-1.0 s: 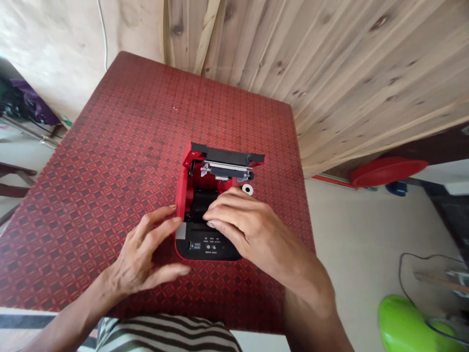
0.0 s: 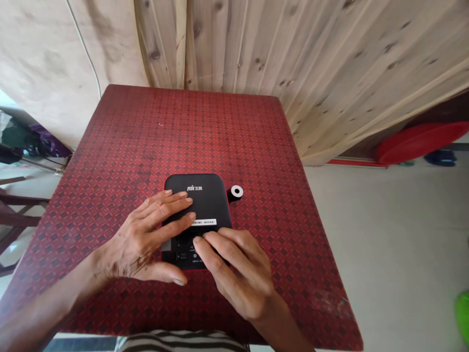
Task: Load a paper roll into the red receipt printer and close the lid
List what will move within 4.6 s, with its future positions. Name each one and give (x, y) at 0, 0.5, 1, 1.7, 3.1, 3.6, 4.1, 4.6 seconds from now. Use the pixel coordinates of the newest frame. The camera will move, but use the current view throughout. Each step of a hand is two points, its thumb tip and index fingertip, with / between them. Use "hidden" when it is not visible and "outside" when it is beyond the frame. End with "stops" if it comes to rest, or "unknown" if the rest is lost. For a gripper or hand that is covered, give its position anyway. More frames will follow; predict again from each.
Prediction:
red and black receipt printer: (196, 217) (197, 218) (199, 221) (194, 227) (194, 218) stops
black paper roll with white ends: hidden hidden hidden hidden (188, 208) (190, 211) (255, 254) (234, 249)
left hand: (187, 287)/(194, 219) (188, 291)/(198, 221) (173, 266)/(168, 244) (167, 262)/(161, 240) (170, 265)/(162, 244) (170, 266)/(163, 243) (171, 259)/(161, 242) (171, 258)/(162, 241)
right hand: (209, 253)/(195, 242) (212, 254)/(201, 243) (217, 264)/(223, 237) (216, 270)/(218, 243) (191, 213)/(183, 211) (190, 216)/(188, 213) (254, 260)/(255, 242) (246, 250)/(242, 226)

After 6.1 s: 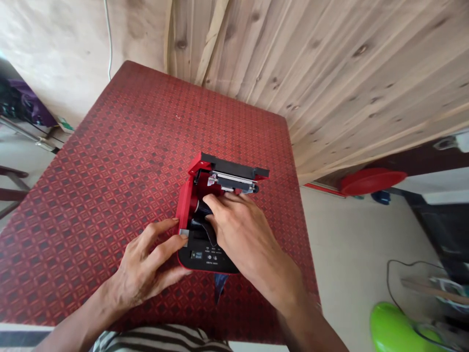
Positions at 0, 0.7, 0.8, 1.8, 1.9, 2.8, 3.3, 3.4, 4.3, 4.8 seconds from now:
red and black receipt printer: (213, 215) (213, 215) (214, 215) (220, 221) (219, 220) (215, 223) (215, 223) (215, 224) (217, 218) (216, 214)
black paper roll with white ends: (204, 208) (210, 207) (211, 208) hidden hidden hidden hidden hidden (206, 202) (280, 219)
left hand: (185, 263)/(184, 238) (186, 265)/(184, 239) (185, 272)/(183, 239) (212, 303)/(216, 227) (212, 301)/(216, 227) (183, 265)/(185, 239) (187, 262)/(183, 236) (188, 261)/(182, 236) (181, 262)/(183, 238) (180, 260)/(184, 237)
right hand: (215, 211)/(202, 209) (215, 232)/(202, 215) (210, 249)/(205, 229) (229, 257)/(218, 245) (226, 257)/(221, 248) (251, 217)/(245, 216) (251, 217)/(245, 217) (251, 217)/(244, 217) (207, 202)/(199, 204) (263, 223)/(269, 208)

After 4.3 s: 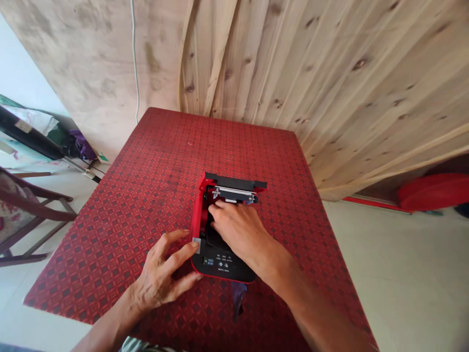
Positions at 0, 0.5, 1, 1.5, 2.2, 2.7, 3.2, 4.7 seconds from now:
black paper roll with white ends: (259, 265) (259, 265) (259, 265) (259, 265) (227, 228) (216, 221) (218, 222) hidden
black paper roll with white ends: (216, 215) (274, 224) (253, 211) stops
left hand: (196, 269)/(196, 245) (195, 268)/(197, 244) (194, 263)/(197, 240) (196, 263)/(198, 239) (197, 269)/(198, 242) (196, 269)/(197, 242) (196, 272)/(197, 241) (223, 293)/(221, 236)
right hand: (218, 216)/(211, 217) (264, 230)/(266, 216) (251, 217)/(252, 209) (270, 265)/(266, 250) (236, 239)/(221, 230) (219, 219)/(213, 224) (224, 239)/(209, 227) (251, 265)/(250, 251)

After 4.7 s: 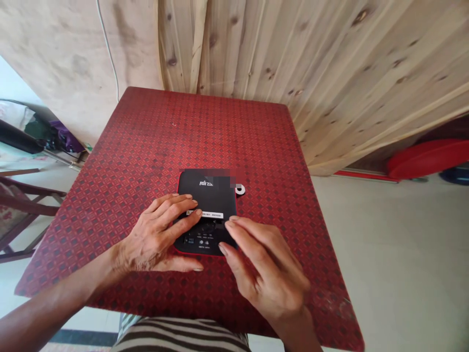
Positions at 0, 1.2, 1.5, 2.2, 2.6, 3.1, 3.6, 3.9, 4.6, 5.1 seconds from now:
black paper roll with white ends: hidden hidden hidden (200, 201) (200, 198) (279, 243) (240, 237) stops
black paper roll with white ends: (240, 190) (240, 190) (240, 190) (240, 190) (240, 190) (240, 190) (240, 190) (239, 192) (208, 209) (202, 200)
left hand: (202, 269)/(200, 216) (183, 250)/(177, 225) (184, 249)/(178, 225) (182, 251)/(177, 225) (183, 251)/(178, 224) (186, 246)/(179, 224) (185, 247)/(177, 224) (184, 246)/(177, 224) (184, 252)/(177, 225) (184, 251)/(178, 226)
right hand: (229, 241)/(226, 227) (244, 225)/(240, 231) (243, 226)/(240, 231) (208, 199)/(197, 197) (203, 200)/(197, 199) (271, 250)/(276, 234) (243, 247)/(244, 220) (238, 200)/(240, 185) (219, 217)/(207, 212) (207, 200)/(200, 204)

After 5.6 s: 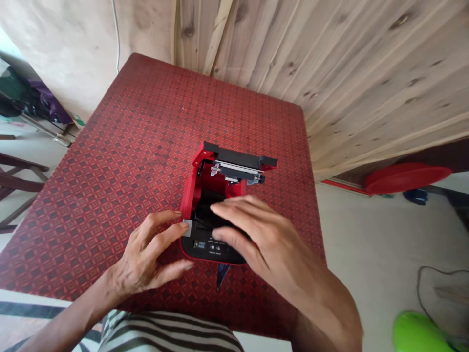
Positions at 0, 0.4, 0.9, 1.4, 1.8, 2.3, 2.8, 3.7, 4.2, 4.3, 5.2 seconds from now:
red and black receipt printer: (218, 205) (219, 208) (226, 211) (216, 212) (217, 214) (216, 214) (216, 217) (212, 204) (213, 205) (215, 205) (211, 203)
black paper roll with white ends: (211, 205) (218, 203) hidden hidden hidden hidden hidden (210, 193) (227, 207) (259, 214) (253, 198)
left hand: (187, 259)/(185, 226) (212, 184)/(207, 126) (225, 234)/(234, 192) (207, 277)/(225, 212) (196, 257)/(196, 222) (190, 252)/(187, 228) (192, 252)/(184, 228) (187, 245)/(187, 225) stops
right hand: (214, 222)/(206, 208) (224, 230)/(214, 229) (245, 246)/(224, 237) (242, 243)/(236, 234) (261, 206)/(254, 203) (256, 205)/(250, 202) (256, 205)/(251, 202) (215, 191)/(203, 191) (229, 211)/(221, 203) (249, 221)/(246, 202) (261, 232)/(258, 217)

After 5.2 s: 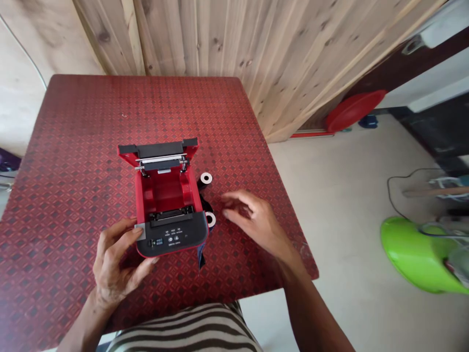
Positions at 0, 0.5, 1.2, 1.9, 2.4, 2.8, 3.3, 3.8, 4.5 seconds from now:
black paper roll with white ends: (210, 219) (209, 219) (209, 217) (151, 203) (156, 200) (155, 199) (153, 203) hidden hidden
left hand: (154, 247)/(138, 230) (155, 248)/(139, 230) (154, 247)/(139, 229) (154, 254)/(141, 231) (154, 254)/(142, 231) (154, 253)/(143, 231) (116, 232)/(95, 181) (160, 260)/(164, 198) (172, 273)/(166, 211)
right hand: (221, 209)/(216, 197) (210, 224)/(214, 220) (208, 223)/(206, 212) (169, 205)/(161, 204) (172, 198)/(165, 203) (171, 196)/(163, 203) (176, 225)/(161, 227) (178, 238)/(164, 234) (177, 238)/(168, 232)

